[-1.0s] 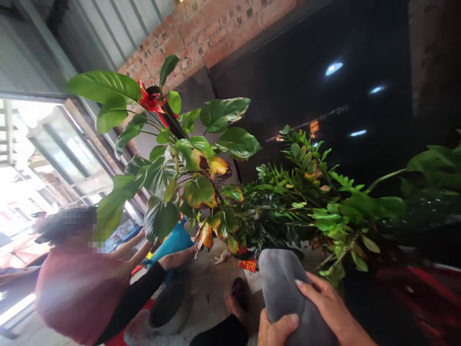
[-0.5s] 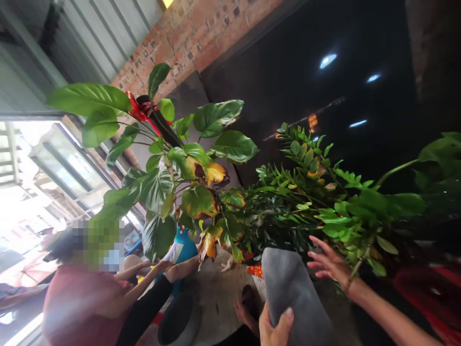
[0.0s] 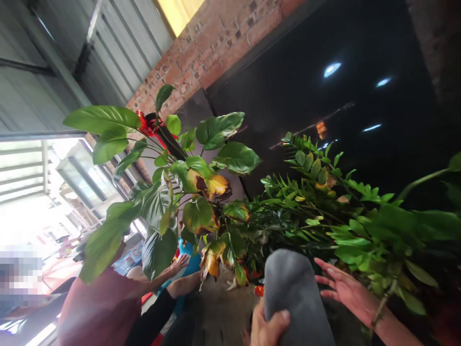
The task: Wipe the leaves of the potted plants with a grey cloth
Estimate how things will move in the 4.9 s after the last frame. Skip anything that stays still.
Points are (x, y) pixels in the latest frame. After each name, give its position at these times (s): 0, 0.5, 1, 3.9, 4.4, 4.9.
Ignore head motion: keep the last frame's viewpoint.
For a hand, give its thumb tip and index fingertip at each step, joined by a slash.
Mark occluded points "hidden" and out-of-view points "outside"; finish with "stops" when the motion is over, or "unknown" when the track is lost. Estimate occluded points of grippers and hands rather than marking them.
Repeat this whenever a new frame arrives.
grey cloth: (295, 300) (305, 295) (289, 262) (287, 241) (293, 247) (302, 319)
left hand: (282, 294)/(283, 283) (293, 286)/(293, 276) (283, 261)/(281, 254) (287, 246)/(283, 244) (293, 255)/(290, 252) (300, 318)/(298, 311)
right hand: (326, 267)/(316, 261) (335, 266)/(323, 265) (344, 265)/(326, 267) unknown

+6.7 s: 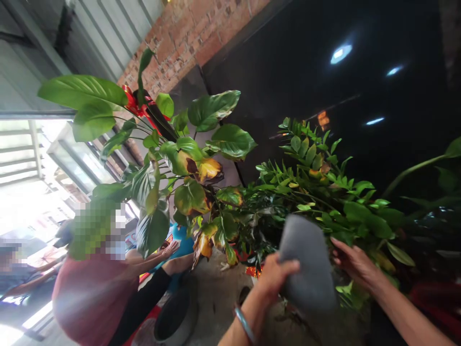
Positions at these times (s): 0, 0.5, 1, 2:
grey cloth: (307, 263) (261, 287) (253, 254) (276, 251)
left hand: (303, 263)/(298, 260) (254, 276)/(255, 276) (244, 249)/(246, 246) (269, 247)/(269, 244)
right hand: (325, 241)/(335, 248) (366, 253)/(329, 244) (298, 254)/(299, 245) (319, 243)/(311, 242)

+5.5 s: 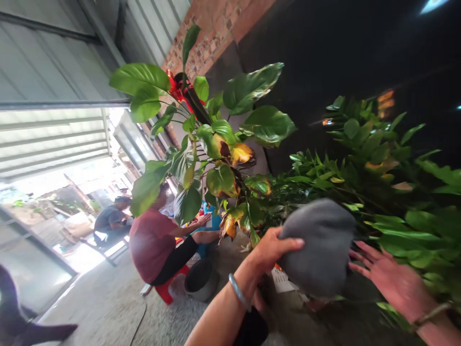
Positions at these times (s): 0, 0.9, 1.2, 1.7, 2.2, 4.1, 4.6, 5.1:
grey cloth: (318, 247) (260, 266) (251, 248) (254, 225) hidden (332, 246) (335, 256) (336, 262)
left hand: (308, 246)/(305, 241) (256, 252)/(256, 250) (252, 241)/(249, 244) (248, 228)/(248, 228) unknown

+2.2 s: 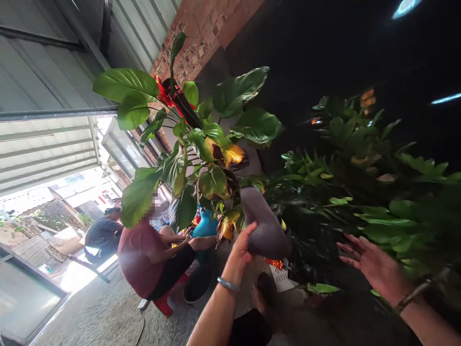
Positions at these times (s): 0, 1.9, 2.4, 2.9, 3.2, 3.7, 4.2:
grey cloth: hidden (326, 240) (331, 250) (332, 256) (331, 288) (319, 277) (288, 272)

